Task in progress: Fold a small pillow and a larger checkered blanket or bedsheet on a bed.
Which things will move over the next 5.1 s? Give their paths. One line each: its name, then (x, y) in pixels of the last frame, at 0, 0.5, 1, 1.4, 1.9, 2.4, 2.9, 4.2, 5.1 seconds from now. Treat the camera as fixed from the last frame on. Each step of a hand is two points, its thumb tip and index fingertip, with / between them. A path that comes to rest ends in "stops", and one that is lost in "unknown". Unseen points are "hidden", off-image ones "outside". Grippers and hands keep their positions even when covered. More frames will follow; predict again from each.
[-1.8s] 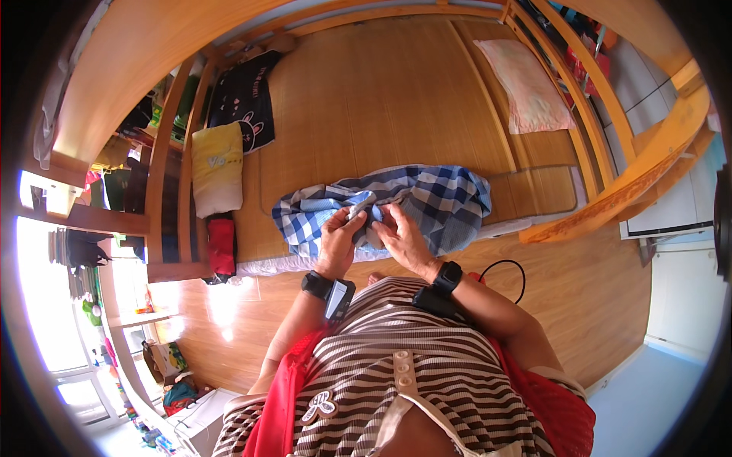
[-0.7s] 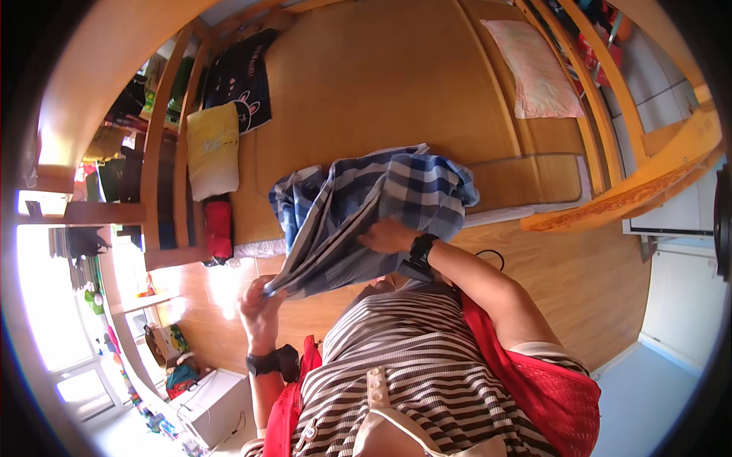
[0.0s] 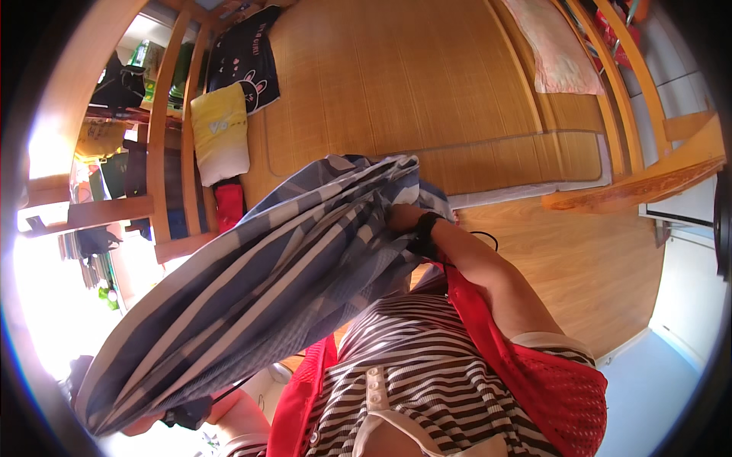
blue and white checkered sheet: (280, 268) (246, 296) (262, 226) (296, 223) (319, 225) (312, 246) (332, 179) (354, 61) (371, 194)
right hand: (387, 227)/(393, 224) (390, 216)/(411, 209) (491, 80)/(480, 81) (600, 100)/(601, 89) (606, 136)/(601, 134) (573, 140)/(572, 143) (595, 198)/(593, 195) (654, 116)/(648, 110) (498, 204)/(489, 183)

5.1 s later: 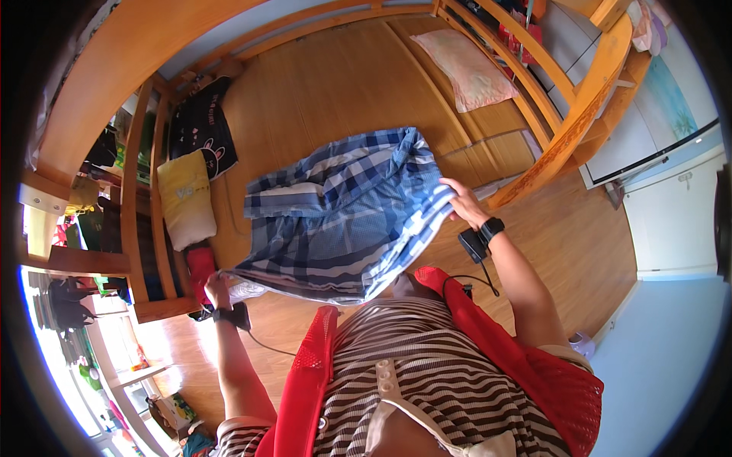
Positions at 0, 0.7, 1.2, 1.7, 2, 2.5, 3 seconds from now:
blue and white checkered sheet: (341, 215) (337, 176) (321, 194) (255, 234) (240, 268) (261, 269) (243, 285)
left hand: (221, 274)/(225, 277) (349, 214)/(343, 200) (261, 179)/(246, 177) unknown
right hand: (451, 196)/(440, 182) (342, 216)/(338, 194) (352, 216)/(357, 194) (401, 225)/(394, 221) (365, 270)/(356, 277) (467, 160)/(439, 154) (428, 214)/(396, 211)

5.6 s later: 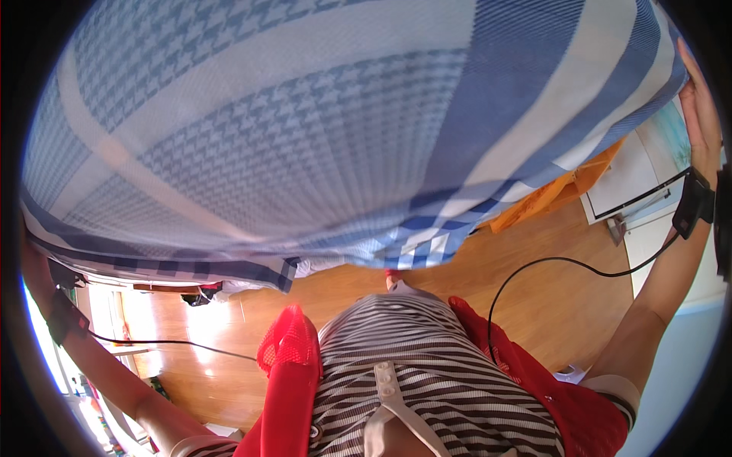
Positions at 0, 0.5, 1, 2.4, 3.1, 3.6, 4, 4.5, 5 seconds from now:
blue and white checkered sheet: hidden (327, 134) (289, 43) (351, 173) (363, 183) (363, 183) (363, 186) (359, 180) (366, 195)

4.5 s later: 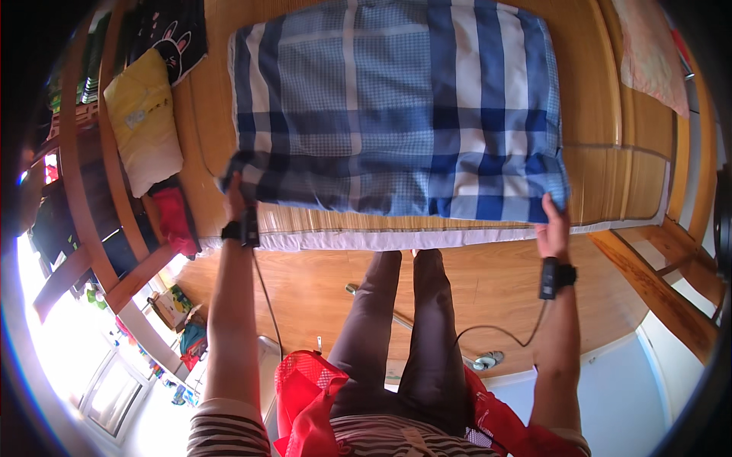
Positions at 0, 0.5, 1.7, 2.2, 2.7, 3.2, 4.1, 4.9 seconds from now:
blue and white checkered sheet: (395, 114) (409, 136) (412, 130) (420, 128) (417, 129) (416, 129) (426, 134) (426, 134)
left hand: (235, 171)/(246, 168) (260, 220)/(265, 222) (395, 166)/(393, 135) (243, 153)/(229, 144) (262, 99)/(264, 83) (238, 116)/(235, 115) (243, 189)/(237, 193) (429, 177)/(427, 135)
right hand: (552, 197)/(556, 187) (553, 232)/(558, 223) (444, 200)/(434, 172) (567, 163)/(582, 153) (572, 104)/(578, 114) (588, 115)/(592, 122) (561, 198)/(565, 194) (485, 185)/(491, 152)

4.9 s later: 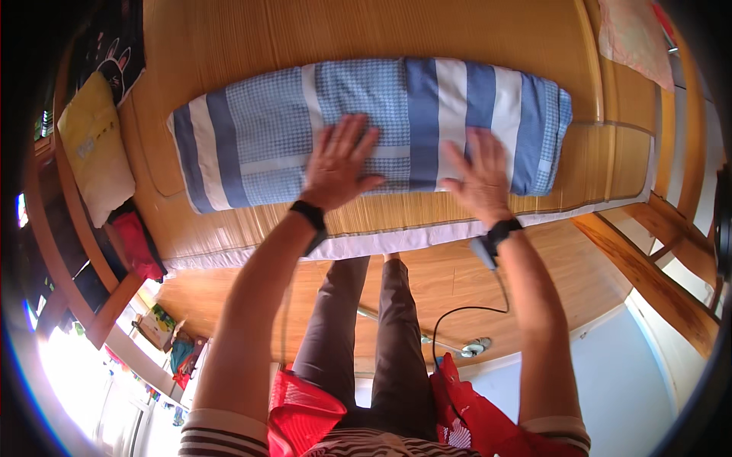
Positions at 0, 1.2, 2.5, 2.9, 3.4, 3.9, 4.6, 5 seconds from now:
blue and white checkered sheet: (372, 129) (348, 126) (350, 138) (348, 126) (330, 134) (322, 126) (357, 126) (366, 127)
left hand: (381, 177)/(374, 129) (239, 117)/(217, 93) (241, 108)/(236, 88) (244, 130)/(228, 113) (212, 187)/(192, 179) (260, 110)/(244, 82) (241, 121)/(221, 101) (463, 151)/(453, 112)
right hand: (448, 179)/(451, 142) (515, 115)/(534, 93) (309, 226)/(302, 242) (320, 163)/(335, 139) (498, 147)/(505, 120) (406, 100)/(402, 68) (527, 121)/(556, 119) (525, 142)/(539, 143)

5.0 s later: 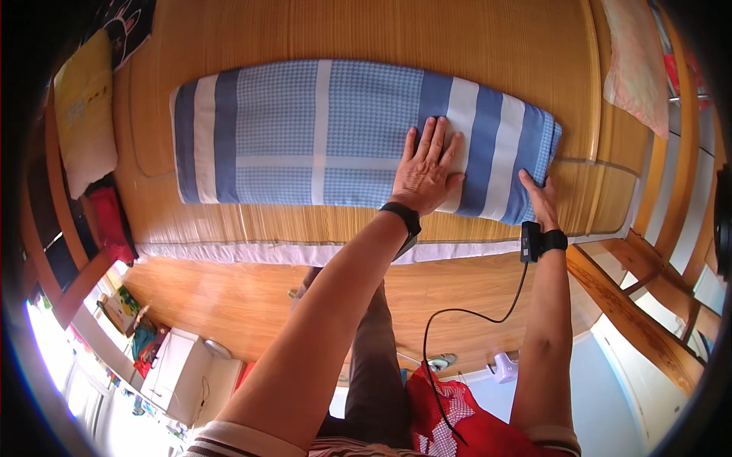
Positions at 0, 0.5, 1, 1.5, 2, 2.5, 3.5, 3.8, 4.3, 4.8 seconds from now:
blue and white checkered sheet: (366, 135) (371, 135) (331, 131) (319, 137) (322, 135) (319, 132) (247, 144) (243, 142) (240, 142) (208, 146)
left hand: (462, 174)/(458, 134) (455, 177)/(470, 146) (419, 206)/(419, 180) (415, 195)/(404, 167) (390, 175)/(384, 169) (416, 189)/(402, 149) (313, 210)/(315, 186) (289, 211)/(304, 190) (267, 197)/(277, 185) (196, 197)/(204, 185)
right hand: (521, 172)/(533, 173) (528, 189)/(521, 183) (388, 162)/(424, 118) (482, 150)/(477, 135) (432, 151)/(438, 144) (420, 133)/(424, 123) (276, 198)/(287, 148) (271, 201)/(266, 171) (282, 179)/(267, 166) (224, 171)/(208, 132)

